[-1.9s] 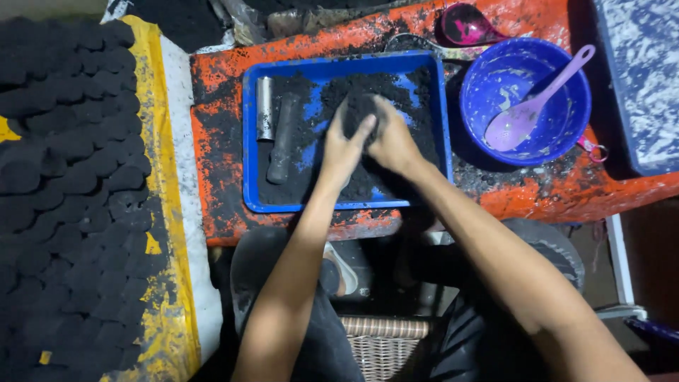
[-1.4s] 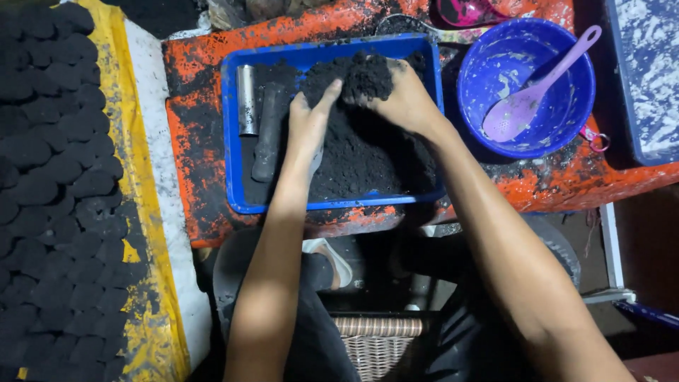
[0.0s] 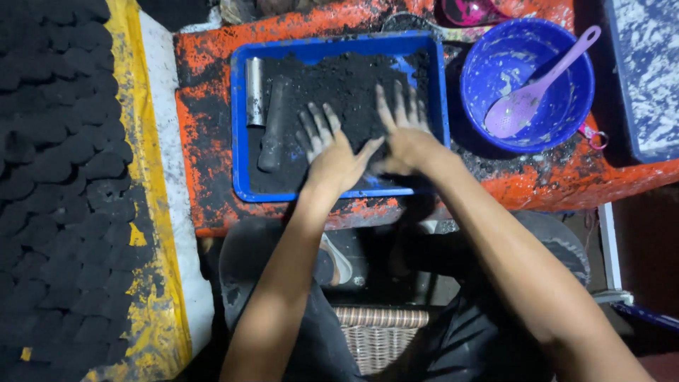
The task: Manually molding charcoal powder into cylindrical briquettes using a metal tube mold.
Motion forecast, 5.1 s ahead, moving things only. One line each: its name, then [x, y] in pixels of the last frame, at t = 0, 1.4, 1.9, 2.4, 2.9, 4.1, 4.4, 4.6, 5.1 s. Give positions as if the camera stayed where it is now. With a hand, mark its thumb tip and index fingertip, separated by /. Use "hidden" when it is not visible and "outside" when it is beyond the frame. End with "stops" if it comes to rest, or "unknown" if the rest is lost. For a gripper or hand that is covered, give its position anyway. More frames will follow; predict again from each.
left hand: [379, 138]/[326, 107] [346, 95]/[346, 79] [371, 99]/[332, 75] [334, 64]/[305, 71] [342, 63]/[338, 102] [347, 104]/[338, 79] [378, 111]/[356, 83] [366, 89]/[358, 77] [353, 71]/[321, 100]
right hand: [382, 170]/[380, 96] [373, 89]/[353, 75] [348, 140]/[372, 71] [355, 91]/[364, 61] [377, 73]/[373, 75] [387, 155]/[379, 77] [351, 154]/[362, 81] [351, 91]/[352, 65] [380, 92]/[372, 91]

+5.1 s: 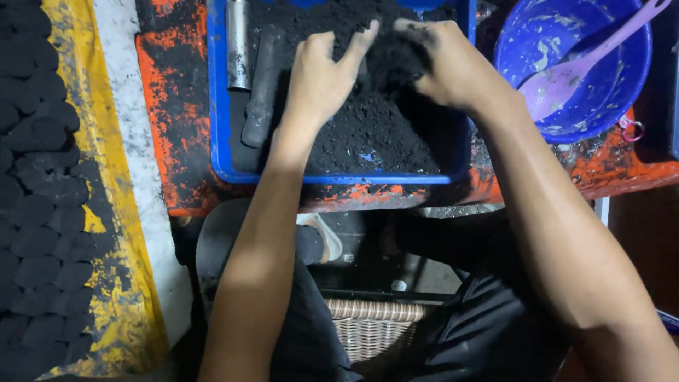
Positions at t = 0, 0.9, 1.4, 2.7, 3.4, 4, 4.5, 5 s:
black charcoal powder: [371, 76] [367, 82] [367, 61] [369, 76] [375, 74] stops
left hand: [372, 30]/[326, 66] [359, 40]/[335, 34] [401, 73]/[340, 30] [364, 62]/[347, 25] [361, 41]/[348, 25] [361, 62]/[353, 63] [361, 53]/[354, 66] [352, 70]/[335, 29]
right hand: [403, 60]/[392, 58] [411, 70]/[434, 64] [379, 142]/[371, 60] [393, 115]/[385, 35] [402, 54]/[385, 47] [411, 42]/[422, 54] [406, 49]/[407, 51] [411, 61]/[411, 52]

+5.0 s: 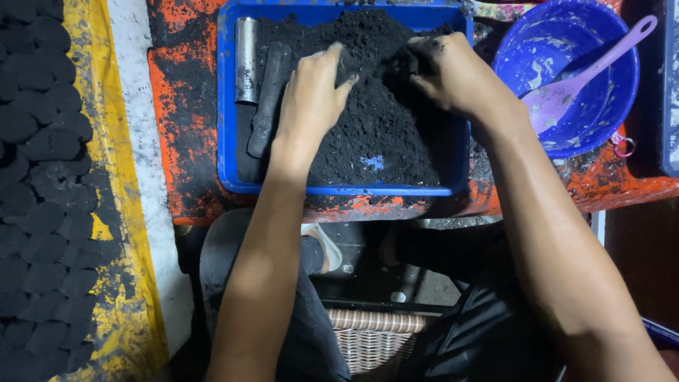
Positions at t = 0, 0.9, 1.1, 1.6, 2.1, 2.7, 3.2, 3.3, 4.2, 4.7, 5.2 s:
black charcoal powder: [377, 91] [374, 86] [376, 91] [372, 90] [362, 107] [360, 103] [351, 104] [349, 107] [363, 99] [363, 100] [354, 102]
left hand: [354, 84]/[339, 46] [365, 57]/[360, 51] [357, 58]/[351, 48] [364, 55]/[338, 93] [337, 48]/[313, 26] [331, 85]/[329, 73] [319, 97]/[315, 81] [317, 96]/[313, 85] [343, 73]/[342, 64] [356, 73]/[335, 89] [324, 66]/[323, 48]
right hand: [411, 77]/[412, 69] [400, 71]/[376, 44] [423, 90]/[394, 53] [391, 123]/[393, 36] [348, 93]/[342, 88] [367, 68]/[355, 56] [345, 83]/[327, 55] [346, 81]/[346, 79] [373, 72]/[372, 59] [366, 70]/[372, 67] [340, 126]/[324, 106]

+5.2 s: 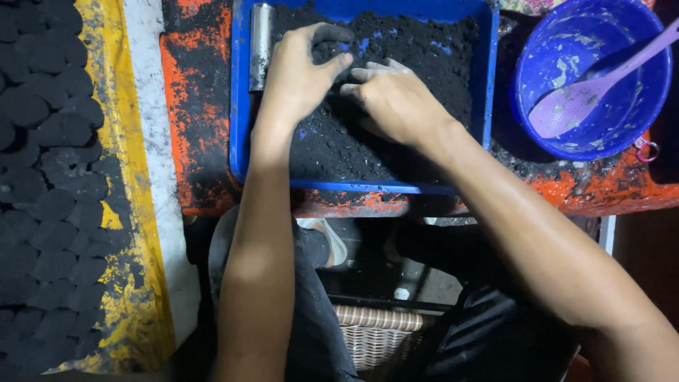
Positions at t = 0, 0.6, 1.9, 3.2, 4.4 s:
black charcoal powder: [377, 95] [382, 93] [386, 93] [396, 98] [391, 96]
left hand: [349, 56]/[349, 37] [363, 34]/[342, 25] [333, 141]/[318, 132] [380, 124]/[369, 118] [363, 91]/[340, 57]
right hand: [360, 120]/[345, 98] [406, 33]/[442, 62] [388, 153]/[388, 153] [454, 52]/[452, 27] [425, 81]/[437, 53]

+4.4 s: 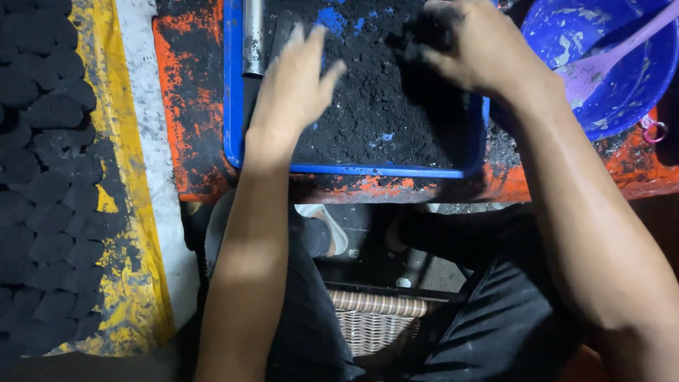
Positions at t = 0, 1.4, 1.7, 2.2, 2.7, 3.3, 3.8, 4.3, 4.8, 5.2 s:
left hand: [351, 71]/[328, 37] [333, 64]/[317, 47] [339, 59]/[315, 61] [307, 46]/[302, 22] [331, 45]/[320, 24] [311, 43]/[317, 40] [393, 55]/[382, 30] [394, 55]/[391, 32] [392, 68]/[393, 43] [324, 31]/[316, 23]
right hand: [414, 59]/[426, 29] [412, 32]/[410, 18] [384, 44]/[403, 38] [415, 37]/outside [414, 44]/[410, 34] [418, 45]/[407, 26] [427, 28]/outside [426, 30]/[426, 15] [417, 39]/[413, 22] [399, 36]/[408, 32]

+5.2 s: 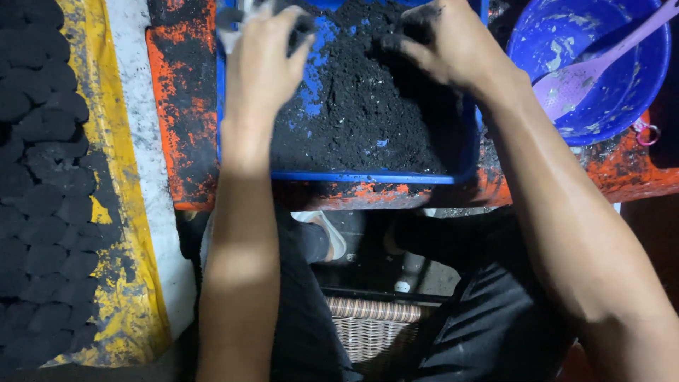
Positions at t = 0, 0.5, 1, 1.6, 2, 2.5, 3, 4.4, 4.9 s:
black charcoal powder: [373, 83] [372, 83] [372, 83] [352, 95] [363, 88] [365, 84] [349, 93] hidden [376, 90]
left hand: [316, 40]/[308, 32] [298, 73]/[289, 54] [296, 36]/[275, 37] [318, 42]/[306, 44] [300, 82]/[293, 58] [300, 115]/[300, 117] [293, 33]/[283, 54] [265, 108]/[277, 73] [264, 106]/[278, 101]
right hand: [391, 44]/[400, 40] [389, 55]/[382, 44] [305, 115]/[292, 103] [352, 73]/[339, 45] unknown

